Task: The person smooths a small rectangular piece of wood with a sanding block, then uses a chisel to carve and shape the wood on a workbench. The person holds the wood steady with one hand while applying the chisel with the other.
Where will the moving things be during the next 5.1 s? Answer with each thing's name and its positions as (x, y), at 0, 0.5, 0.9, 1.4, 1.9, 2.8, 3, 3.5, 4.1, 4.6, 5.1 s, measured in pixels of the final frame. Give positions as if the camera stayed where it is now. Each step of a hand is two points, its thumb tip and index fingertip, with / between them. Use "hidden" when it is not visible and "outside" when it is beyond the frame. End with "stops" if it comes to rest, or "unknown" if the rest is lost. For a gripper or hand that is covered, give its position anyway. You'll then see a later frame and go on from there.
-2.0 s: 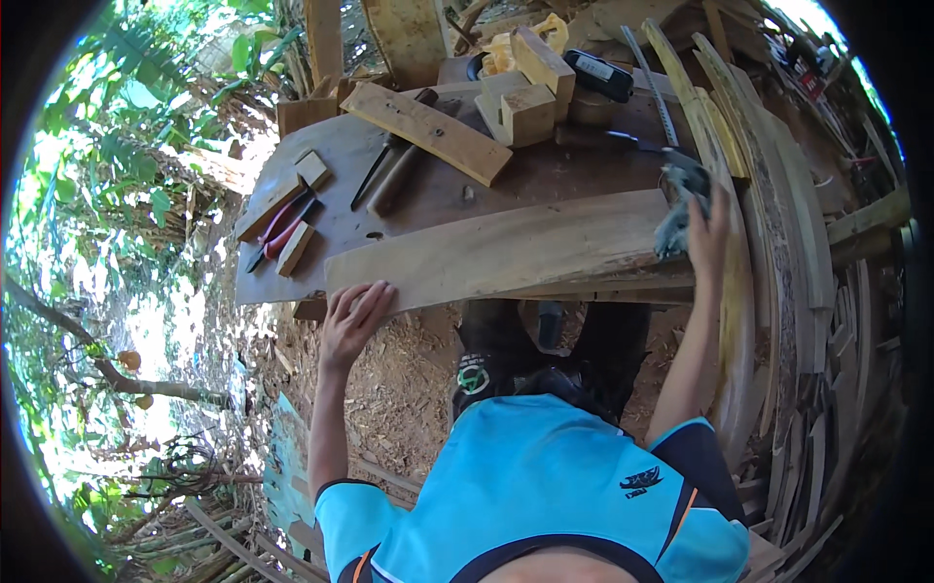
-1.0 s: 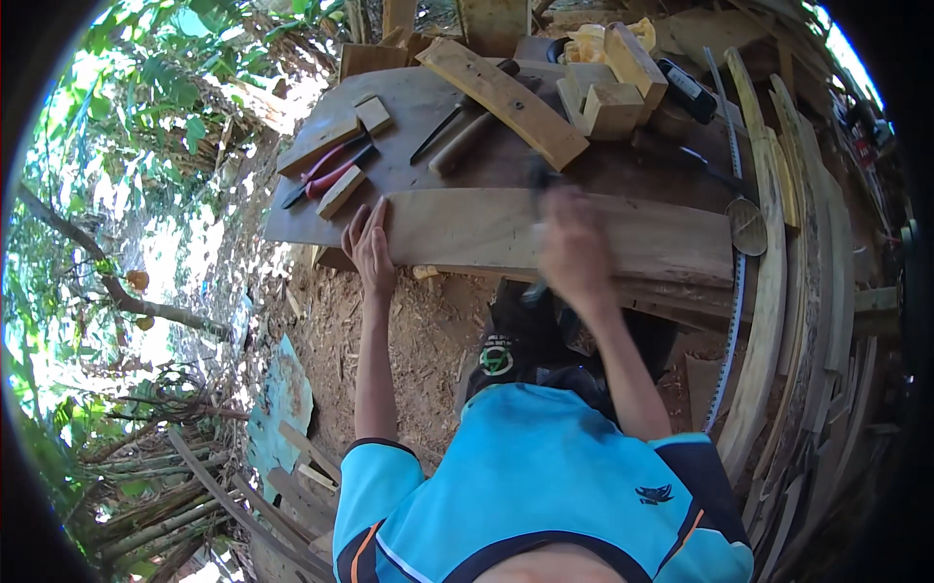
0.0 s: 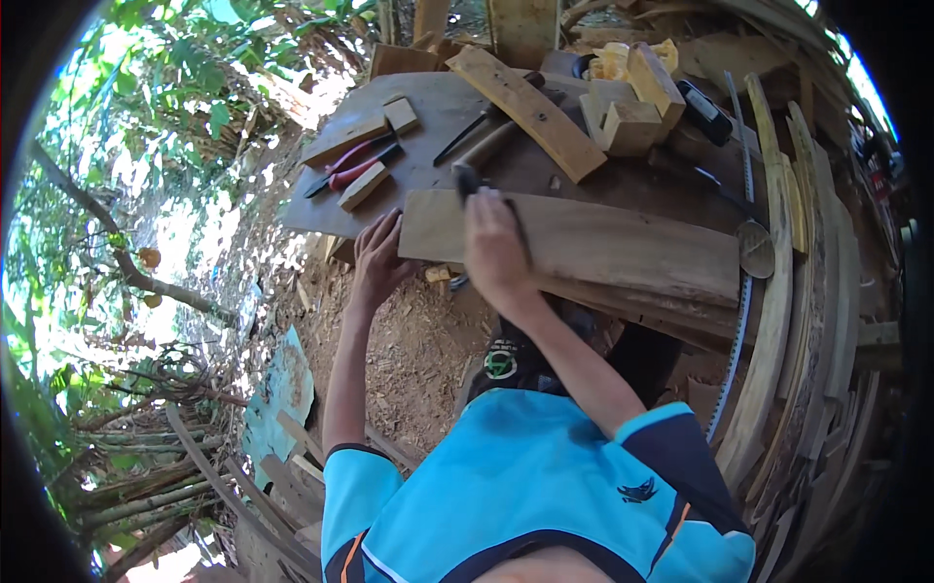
dark grey work gloves: (473, 204) (448, 239) (403, 308) (412, 357) (665, 227) (660, 222) (659, 228) (662, 232) (658, 231) (666, 224) (680, 238)
small notched wood block: (401, 117) (401, 117) (401, 117) (401, 117) (401, 117) (401, 117) (401, 117) (401, 117) (401, 117) (429, 96) (586, 234)
left hand: (414, 261)/(402, 217) (415, 253)/(400, 218) (412, 256)/(396, 220) (407, 253)/(390, 221) (399, 254)/(389, 219) (470, 179)/(476, 152) (469, 137)/(474, 114) (359, 209)/(342, 185) (395, 120)/(370, 121) (442, 105)/(427, 93) (578, 255)/(571, 211)
right hand: (487, 230)/(485, 199) (474, 250)/(444, 232) (426, 276)/(408, 280) (441, 340)/(405, 334) (656, 240)/(662, 221) (657, 256)/(660, 243) (667, 261)/(667, 250) (680, 255)/(677, 243) (675, 250)/(672, 241) (655, 249)/(668, 226) (691, 213)/(683, 207)

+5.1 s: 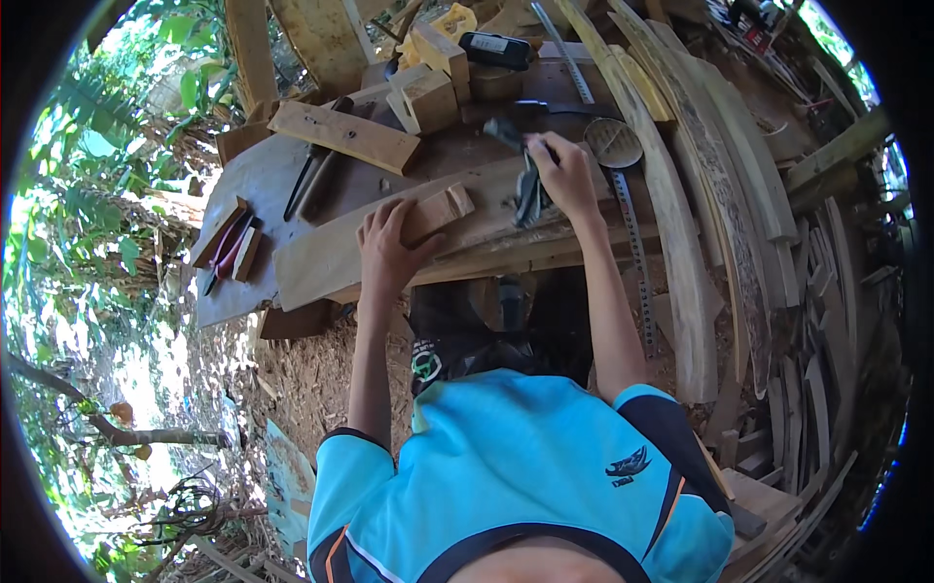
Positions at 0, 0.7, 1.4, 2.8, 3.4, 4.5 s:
dark grey work gloves: (524, 172) (502, 182) (592, 145) (579, 141) stops
large chisel with thick wooden handle: (315, 152) (315, 152) (324, 151) (576, 164) (624, 192) (492, 73)
flat wooden board with holes: (344, 136) (344, 136) (344, 136) (296, 139) (295, 142) (285, 145)
left hand: (439, 235)/(414, 199) (438, 238)/(412, 207) (305, 188)/(301, 187) (343, 128)/(313, 114) (301, 168)/(295, 147) (457, 236)/(462, 197)
right hand: (528, 144)/(522, 144) (533, 175)/(517, 165) (535, 198)/(534, 174) (550, 154)/(552, 161) (614, 172)/(606, 177) (458, 55)/(456, 61)

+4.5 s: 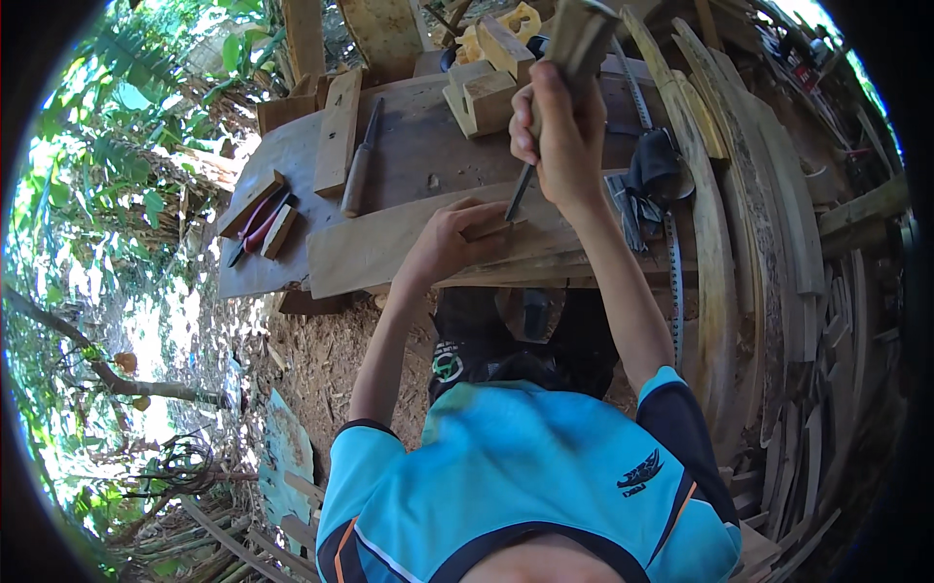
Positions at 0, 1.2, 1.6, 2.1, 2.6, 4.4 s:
small notched wood block: (490, 222) (490, 223) (489, 227) (502, 212) (517, 195) (515, 206)
large chisel with thick wooden handle: (562, 87) (503, 79) (510, 98) (510, 103) (501, 111) (529, 94)
left hand: (499, 245)/(509, 206) (497, 241)/(517, 209) (499, 244)/(505, 214) (517, 212)/(522, 204) (524, 207)/(539, 195) (536, 199)/(556, 178)
right hand: (536, 66)/(529, 71) (468, 79)/(473, 84) (473, 115)/(477, 105) (470, 135)/(473, 115) (516, 126)/(487, 116) unknown

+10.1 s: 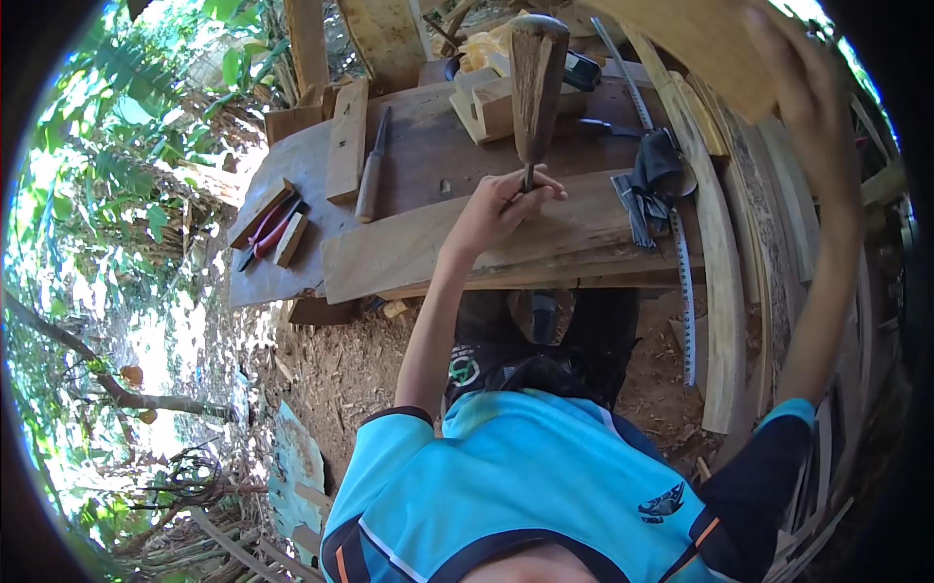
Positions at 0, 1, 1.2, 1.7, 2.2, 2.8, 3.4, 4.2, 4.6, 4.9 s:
small notched wood block: (522, 204) (496, 215) (495, 218) (497, 219) (489, 215) (490, 228) (487, 228) (489, 227) (489, 227) (507, 215)
large chisel with thick wooden handle: (534, 99) (506, 91) (492, 99) (493, 91) (565, 116) (593, 122) (557, 121) (571, 137) (538, 127) (553, 121)
thick rectangular wooden mallet block: (698, 44) (677, 183) stops
left hand: (546, 192)/(554, 191) (514, 233)/(495, 196) (505, 245)/(477, 216) (501, 250)/(475, 223) (499, 238)/(492, 191) (487, 245)/(474, 214) (495, 243)/(482, 217) (482, 241)/(476, 210) (496, 235)/(489, 215) (506, 230)/(498, 216)
right hand: (767, 35)/(748, 11) (447, 59)/(458, 38) (434, 67)/(447, 54) (437, 65)/(451, 55) (524, 85)/(543, 84) (564, 71)/(597, 45) (522, 72)/(550, 36) (552, 81)/(574, 46) (492, 87)/(526, 50) (491, 91)/(505, 49)

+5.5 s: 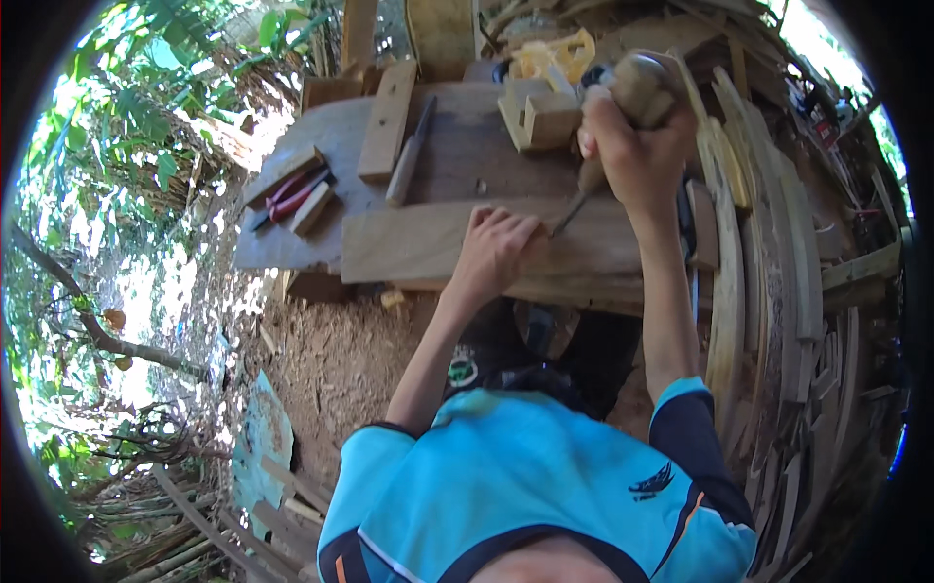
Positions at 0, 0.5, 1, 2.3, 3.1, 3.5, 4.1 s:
small notched wood block: (534, 242) (571, 209) (548, 238) (549, 227) (542, 236) (536, 241) (544, 234)
large chisel with thick wooden handle: (613, 138) (697, 128) (617, 154) (689, 236) (681, 194) (707, 214) (655, 190)
left hand: (545, 232)/(541, 216) (559, 233)/(555, 215) (556, 248)/(550, 231) (543, 208)/(534, 202) (537, 236)/(518, 205) (545, 254)/(541, 223) (547, 249)/(546, 226)
right hand: (608, 77)/(623, 84) (640, 83)/(659, 89) (611, 93)/(616, 95) (670, 199)/(694, 192) (661, 162)/(683, 157) (696, 170)/(713, 167) (626, 156)/(649, 137)

